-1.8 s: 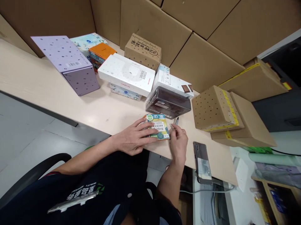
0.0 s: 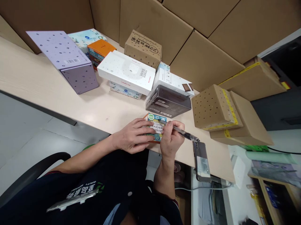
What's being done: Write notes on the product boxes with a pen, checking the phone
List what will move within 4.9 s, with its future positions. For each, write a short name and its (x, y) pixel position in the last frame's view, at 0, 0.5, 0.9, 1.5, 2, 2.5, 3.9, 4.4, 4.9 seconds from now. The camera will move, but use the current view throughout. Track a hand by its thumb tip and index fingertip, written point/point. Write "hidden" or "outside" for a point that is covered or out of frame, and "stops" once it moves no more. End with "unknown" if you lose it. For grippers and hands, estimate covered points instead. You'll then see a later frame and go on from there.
small orange carton with colorful print: (156, 128) (156, 128) (156, 128) (156, 126) (156, 127) (154, 121) (151, 118) (155, 127) (155, 126)
black and clear pen: (183, 133) (181, 135) (173, 123) (171, 126) stops
smartphone in clear case: (202, 161) (202, 161) (202, 161) (201, 157) (208, 158) (165, 161) (160, 150) (203, 158) (201, 152)
left hand: (148, 144)/(154, 140) (147, 142)/(154, 140) (147, 142)/(155, 140) (148, 140)/(156, 137) (148, 140)/(156, 138) (147, 142)/(154, 138) (148, 144)/(151, 139) (149, 139)/(156, 131) (150, 141)/(157, 121)
right hand: (171, 122)/(168, 125) (177, 130)/(176, 124) (170, 132)/(169, 122) (194, 151)/(205, 151) (212, 157)/(210, 147) (178, 145)/(158, 136) (173, 136)/(154, 125) (203, 154)/(211, 147) (195, 150)/(206, 148)

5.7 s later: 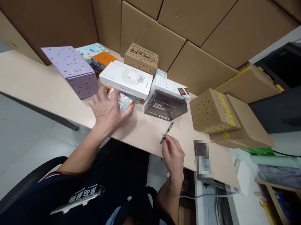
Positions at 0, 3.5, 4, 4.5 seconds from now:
black and clear pen: (167, 133) hidden (206, 149) hidden
dotted cardboard box with yellow tape: (214, 112) (149, 132) (158, 136) (163, 132)
left hand: (131, 105)/(119, 93) (111, 131)/(119, 110) (123, 130)/(130, 112) (128, 127)/(134, 120)

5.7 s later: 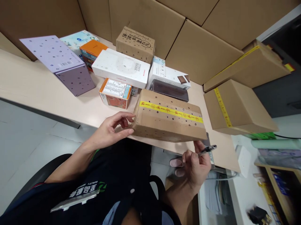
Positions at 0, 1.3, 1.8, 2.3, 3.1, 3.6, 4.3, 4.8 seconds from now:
black and clear pen: (203, 151) (211, 154) (168, 148) hidden hidden hidden (189, 134) (179, 137)
dotted cardboard box with yellow tape: (169, 117) (169, 117) (168, 105) (186, 103) (182, 100) (183, 101) (186, 103) (186, 103)
left hand: (132, 132)/(134, 116) (144, 145)/(145, 104) (151, 138)/(157, 104) (176, 127)/(183, 112) (176, 126)/(182, 113) (176, 126)/(182, 111) stops
right hand: (192, 151)/(196, 140) (215, 149)/(205, 151) (169, 138)/(163, 143) outside (226, 96)/(217, 104) (230, 95)/(220, 104) (181, 129)/(183, 133) (187, 130)/(193, 130)

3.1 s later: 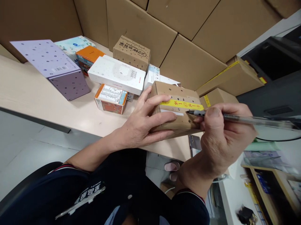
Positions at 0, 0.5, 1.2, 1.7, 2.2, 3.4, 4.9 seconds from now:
black and clear pen: hidden hidden (183, 141) (174, 143) stops
smartphone in clear case: (195, 146) (195, 146) (195, 146) (195, 146) (195, 152) hidden (214, 159)
dotted cardboard box with yellow tape: (176, 109) (178, 112) (181, 114) (180, 114) (178, 118) (173, 118) (178, 118)
right hand: (212, 108)/(206, 114) (216, 107)/(208, 114) (175, 134)/(176, 138) (181, 135)/(186, 135) (189, 146)/(198, 145) (242, 145)/(191, 141) (219, 155)/(214, 142)

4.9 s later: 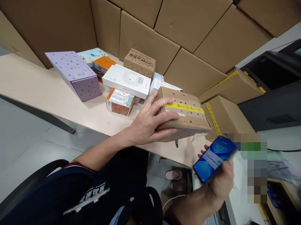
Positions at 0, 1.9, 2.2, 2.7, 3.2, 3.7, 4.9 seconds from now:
smartphone in clear case: (215, 159) (199, 152) stops
dotted cardboard box with yellow tape: (182, 114) (209, 111) (204, 108) stops
dark brown snack box marked 20%: hidden (164, 106) (164, 106) (166, 112) (158, 122) (159, 121) (165, 113)
left hand: (173, 131)/(178, 118) (155, 128)/(158, 124) (152, 123)/(150, 105) (151, 116)/(148, 101) (146, 128)/(146, 113) (147, 129)/(145, 111) (163, 135)/(155, 111)
right hand: (220, 157)/(216, 146) (209, 112)/(221, 113) (200, 107)/(197, 111) (182, 114)/(179, 113) (175, 124)/(174, 122) (174, 126)/(174, 121) (163, 130)/(160, 128)

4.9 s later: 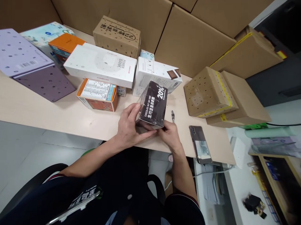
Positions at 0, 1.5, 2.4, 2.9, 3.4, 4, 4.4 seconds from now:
black and clear pen: (173, 117) (215, 96) (202, 101) (200, 103) (219, 103) (184, 117) (167, 123)
dark brown snack box marked 20%: (153, 106) (151, 109) (147, 109) (147, 109) (149, 109) stops
left hand: (156, 132)/(139, 105) (149, 123)/(146, 110) (149, 125)/(144, 112) (149, 125)/(144, 112) (148, 124)/(143, 112) (147, 125)/(142, 109) (146, 125)/(140, 105)
right hand: (156, 123)/(153, 121) (185, 90)/(182, 94) (164, 99)/(159, 105) (162, 101)/(158, 105) (202, 93)/(187, 101) (168, 115)/(170, 117) (190, 138)/(204, 134)

